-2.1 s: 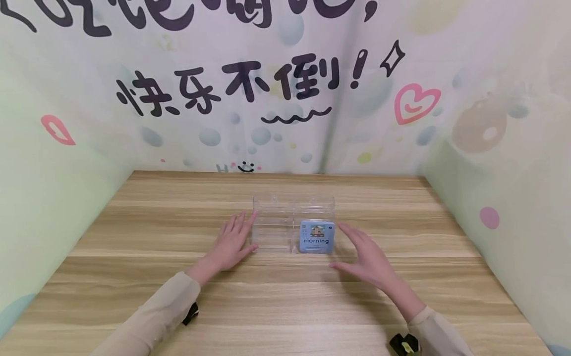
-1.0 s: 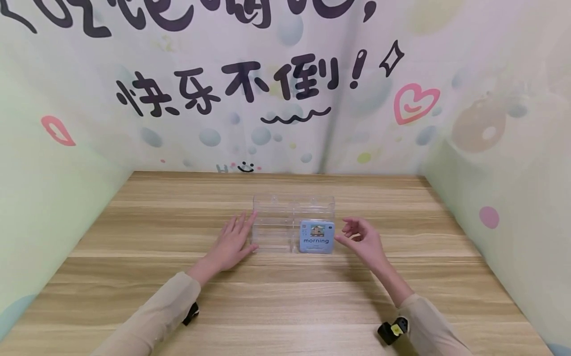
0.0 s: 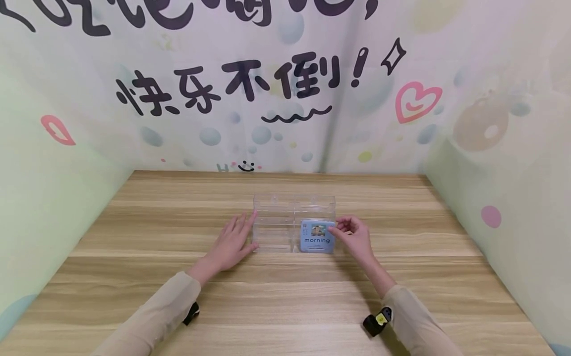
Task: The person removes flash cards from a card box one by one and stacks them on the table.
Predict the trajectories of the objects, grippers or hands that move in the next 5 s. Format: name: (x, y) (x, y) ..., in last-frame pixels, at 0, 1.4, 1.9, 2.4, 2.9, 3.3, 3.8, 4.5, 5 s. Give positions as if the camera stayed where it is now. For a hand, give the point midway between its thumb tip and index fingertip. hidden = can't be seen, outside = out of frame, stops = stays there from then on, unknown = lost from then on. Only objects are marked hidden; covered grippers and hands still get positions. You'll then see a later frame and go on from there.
blue "morning" flash card: (318, 236) (318, 235) (318, 232) (318, 228) (323, 228) (329, 236) (334, 247) (341, 263) (342, 273)
right hand: (332, 226) (333, 223) (334, 222) (336, 219) (342, 219) (347, 223) (350, 232) (354, 248) (354, 257)

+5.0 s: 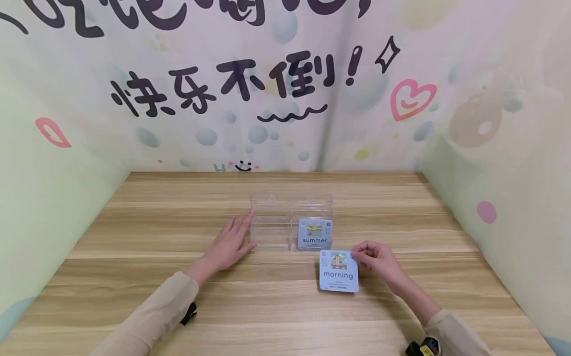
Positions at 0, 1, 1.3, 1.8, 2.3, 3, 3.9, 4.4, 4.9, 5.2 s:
blue "morning" flash card: (339, 271) (343, 283) stops
right hand: (351, 255) (355, 266) (354, 267) (355, 269) (353, 268) (353, 266) (348, 250) (340, 242) (337, 236) (335, 232)

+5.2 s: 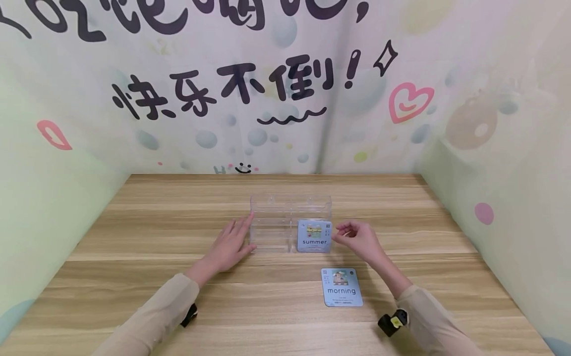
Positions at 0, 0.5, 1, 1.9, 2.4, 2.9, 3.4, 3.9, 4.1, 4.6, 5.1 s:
blue "summer" flash card: (314, 236) (314, 236) (315, 236) (315, 235) (316, 230) (318, 227) (323, 231) (326, 240) (328, 242) (333, 256) (340, 272)
right hand: (334, 233) (329, 228) (328, 225) (328, 224) (331, 219) (333, 217) (340, 221) (343, 228) (344, 231) (347, 241) (351, 254)

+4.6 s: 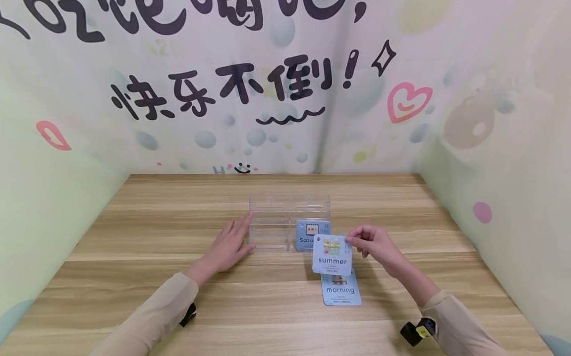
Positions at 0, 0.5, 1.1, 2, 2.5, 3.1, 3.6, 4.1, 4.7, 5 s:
blue "summer" flash card: (332, 255) (339, 271) (341, 284) stops
right hand: (346, 241) (350, 254) (352, 268) (349, 267) (348, 269) (349, 269) (352, 267) (352, 263) (348, 252) (343, 245)

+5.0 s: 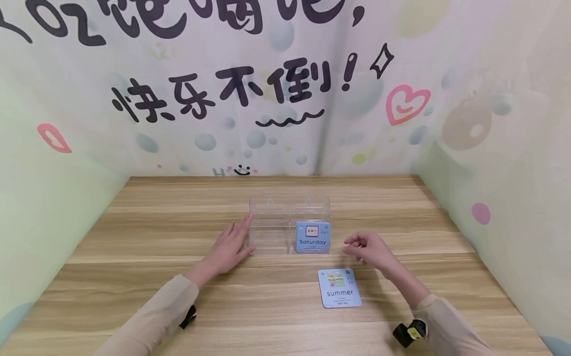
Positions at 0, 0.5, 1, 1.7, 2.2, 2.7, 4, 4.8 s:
right hand: (343, 246) (338, 235) (331, 230) (325, 226) (324, 226) (325, 226) (330, 220) (337, 234)

